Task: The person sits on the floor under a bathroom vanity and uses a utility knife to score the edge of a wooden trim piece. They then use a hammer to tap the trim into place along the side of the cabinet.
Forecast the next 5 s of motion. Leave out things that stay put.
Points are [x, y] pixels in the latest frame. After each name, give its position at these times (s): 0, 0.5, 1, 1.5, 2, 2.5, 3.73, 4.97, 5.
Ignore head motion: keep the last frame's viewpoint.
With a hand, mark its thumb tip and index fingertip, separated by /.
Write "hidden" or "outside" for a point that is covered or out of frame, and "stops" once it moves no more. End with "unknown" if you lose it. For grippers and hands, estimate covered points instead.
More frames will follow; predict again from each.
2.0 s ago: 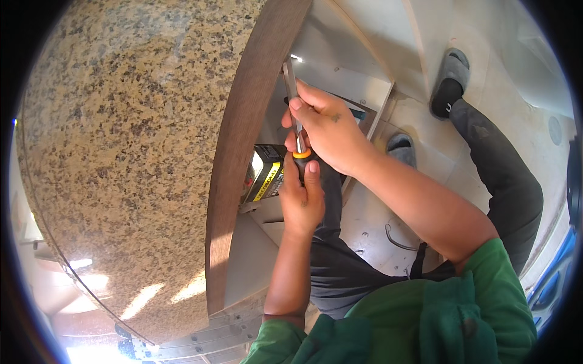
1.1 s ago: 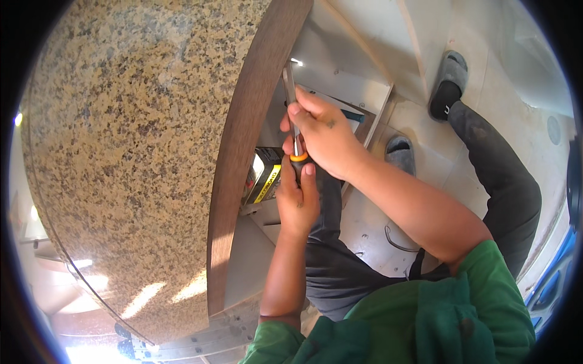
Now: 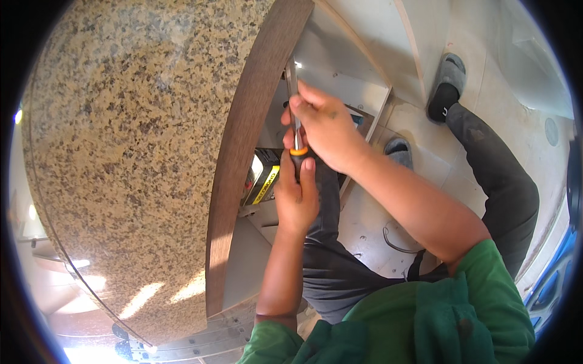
chisel with black and orange handle: [298, 145] [299, 148] [299, 141] [301, 133] [302, 141] stops
right hand: [293, 97]/[283, 85] [294, 103]/[287, 87] [293, 95]/[282, 87] [295, 89]/[284, 87] [302, 71]/[282, 84] stops

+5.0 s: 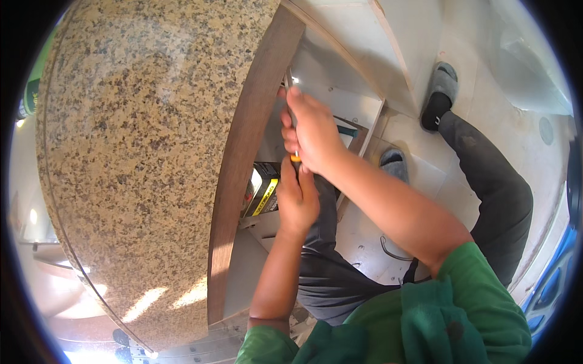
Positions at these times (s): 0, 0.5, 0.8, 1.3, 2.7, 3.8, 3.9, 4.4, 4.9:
chisel with black and orange handle: [296, 153] [298, 147] [300, 145] [300, 135] [437, 201] [452, 202] [451, 201] [447, 203] [444, 195]
left hand: [308, 165]/[301, 158] [307, 159]/[299, 151] [308, 156]/[298, 147] [309, 148]/[301, 141] [286, 85]/[283, 72] [271, 82]/[279, 60] [271, 83]/[279, 61] [282, 53]/[293, 35] [318, 105]/[331, 101]
right hand: [293, 87]/[278, 100] [295, 79]/[282, 92] [295, 81]/[281, 94] [297, 72]/[283, 84] [433, 139]/[413, 149] [445, 146]/[425, 159] [444, 147]/[425, 161] [439, 150]/[422, 163] [449, 145]/[427, 155]

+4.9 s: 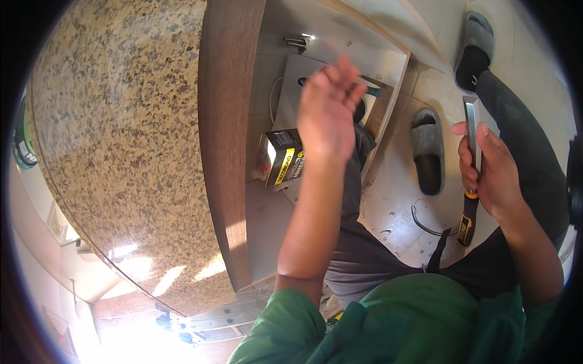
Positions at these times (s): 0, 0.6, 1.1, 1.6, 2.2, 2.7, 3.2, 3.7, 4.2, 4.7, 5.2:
chisel with black and orange handle: [472, 186] [319, 138] [284, 135] [280, 135] [288, 113] [287, 114] [287, 103] [289, 104] [288, 106] [289, 92] [288, 104]
left hand: [312, 75]/[331, 68] [336, 150]/[320, 130] [294, 138]/[286, 124] [287, 137]/[284, 128] [297, 117]/[291, 108] [294, 114]/[290, 104] [296, 106]/[294, 101] [299, 106]/[297, 98] [298, 110]/[292, 101] [299, 98]/[296, 93] [300, 105]/[294, 98]
right hand: [481, 122]/[455, 131] [299, 75]/[282, 80] [262, 85]/[263, 67] [262, 81]/[258, 65] [269, 55]/[264, 44] [269, 54]/[261, 51] [270, 43]/[264, 50] [270, 42]/[263, 41] [270, 50]/[264, 49] [271, 34]/[266, 38] [271, 46]/[265, 52]

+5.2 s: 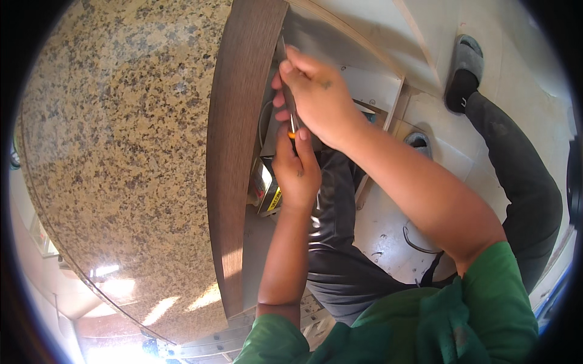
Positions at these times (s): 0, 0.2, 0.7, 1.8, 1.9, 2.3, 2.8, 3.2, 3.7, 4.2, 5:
chisel with black and orange handle: [292, 127] [296, 127] [298, 114] [299, 116] [298, 119] [298, 116] [300, 116] [300, 103] [300, 106] [302, 103] [308, 91]
left hand: [303, 128]/[296, 121] [306, 129]/[299, 123] [308, 118]/[300, 111] [309, 120]/[303, 116] [308, 124]/[302, 118] [309, 122]/[302, 114] [309, 115]/[304, 110] [311, 105]/[303, 98] [310, 109]/[302, 104] [313, 106]/[302, 97] [319, 94]/[310, 90]
right hand: [281, 65]/[272, 71] [284, 63]/[274, 69] [286, 50]/[279, 45] [285, 54]/[277, 48] [285, 58]/[278, 52] [285, 49]/[277, 45] [289, 48]/[280, 40] [290, 43]/[278, 35] [290, 42]/[279, 39] [293, 40]/[279, 40] [297, 25]/[285, 27]

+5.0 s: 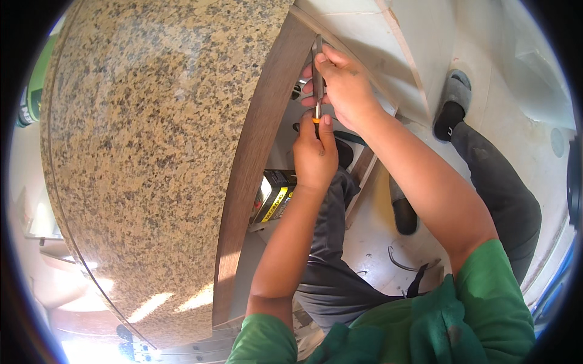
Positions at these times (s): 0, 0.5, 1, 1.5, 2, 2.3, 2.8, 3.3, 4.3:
chisel with black and orange handle: [317, 114] [355, 210] [366, 217] [375, 210] [375, 208] [376, 206] [379, 204] [381, 205] [414, 238]
left hand: [326, 117]/[318, 113] [355, 219]/[362, 215] [367, 225]/[373, 222] [375, 217]/[381, 219] [375, 212]/[380, 213] [378, 212]/[382, 213] [380, 208]/[381, 207] [383, 212]/[383, 210] [415, 253]/[411, 238]
right hand: [317, 56]/[305, 55] [332, 43]/[336, 35] [339, 32]/[338, 26] [337, 28]/[333, 31] [300, 109]/[300, 114] [281, 234]/[285, 231] outside unknown

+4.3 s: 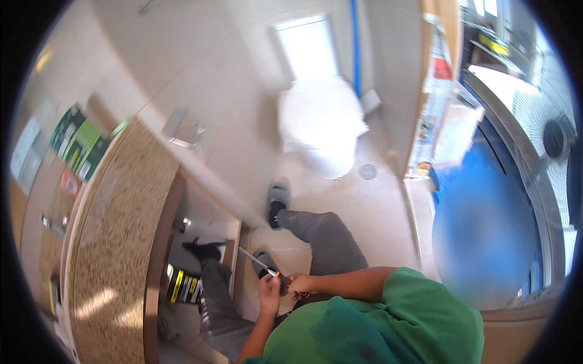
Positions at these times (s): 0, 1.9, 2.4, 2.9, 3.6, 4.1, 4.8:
chisel with black and orange handle: [271, 272] [277, 262] [284, 253] [288, 256] [295, 251] [294, 251] [288, 256]
right hand: [286, 294]/[285, 291] [281, 281]/[284, 281] [282, 276]/[286, 276] [285, 275]/[288, 276] [296, 266]/[299, 267] [298, 272]/[300, 271] [286, 279]/[291, 278]

